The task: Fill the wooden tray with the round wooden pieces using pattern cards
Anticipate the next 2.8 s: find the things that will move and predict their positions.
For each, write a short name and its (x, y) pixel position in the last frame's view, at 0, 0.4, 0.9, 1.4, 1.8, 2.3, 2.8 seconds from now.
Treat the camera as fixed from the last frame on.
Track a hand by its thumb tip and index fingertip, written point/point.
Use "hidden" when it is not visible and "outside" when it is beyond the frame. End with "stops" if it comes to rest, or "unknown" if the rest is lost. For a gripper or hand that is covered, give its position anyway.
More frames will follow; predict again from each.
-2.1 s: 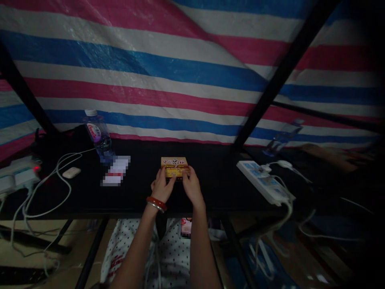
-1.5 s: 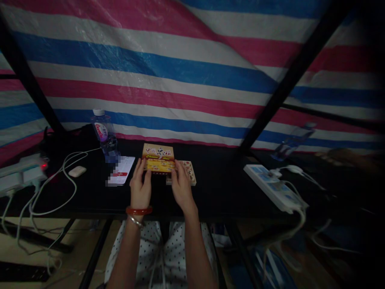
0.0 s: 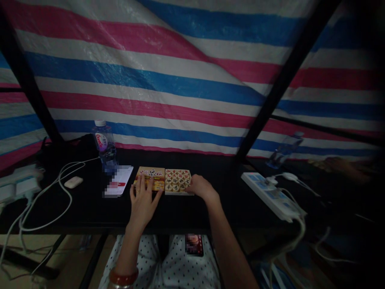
round wooden chess piece: hidden hidden hidden hidden (191, 183) (193, 173) (192, 170)
right hand: (188, 189)/(189, 187) (188, 192)/(187, 184) (190, 191)/(189, 185) (189, 192)/(189, 183) (190, 186)/(194, 185) (191, 176)/(192, 174) (190, 174)/(189, 171)

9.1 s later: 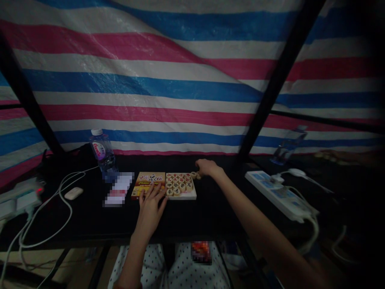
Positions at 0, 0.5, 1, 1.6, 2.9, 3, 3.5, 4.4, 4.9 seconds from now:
round wooden chess piece: hidden hidden hidden hidden hidden (182, 186) (180, 186) (179, 181) (204, 172)
right hand: (202, 176)/(197, 169) (178, 191)/(176, 187) (175, 196)/(174, 187) (187, 195)/(184, 190) (186, 191)/(182, 184) (187, 193)/(182, 183) (180, 190)/(179, 183) (180, 190)/(178, 179) (206, 178)/(203, 175)

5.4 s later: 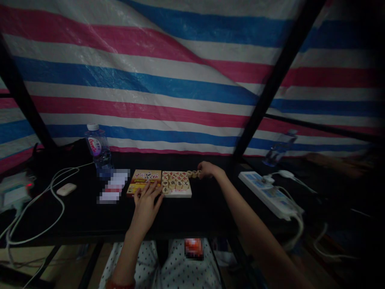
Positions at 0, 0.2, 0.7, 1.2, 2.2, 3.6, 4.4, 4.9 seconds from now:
right hand: (201, 178)/(198, 170) (190, 177)/(189, 170) (161, 191)/(163, 188) (163, 193)/(163, 186) (205, 177)/(201, 172) (189, 177)/(192, 174) (191, 181)/(194, 181) (184, 182)/(183, 179)

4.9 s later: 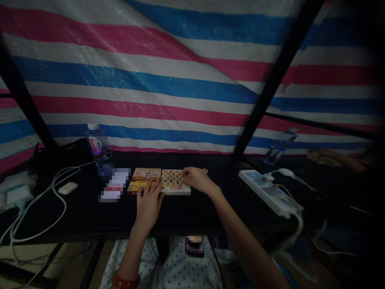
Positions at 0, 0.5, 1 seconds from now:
round wooden chess piece: (179, 183) (179, 182) (197, 175)
right hand: (184, 181)/(183, 178) (181, 184)/(181, 178) (197, 177)/(197, 174)

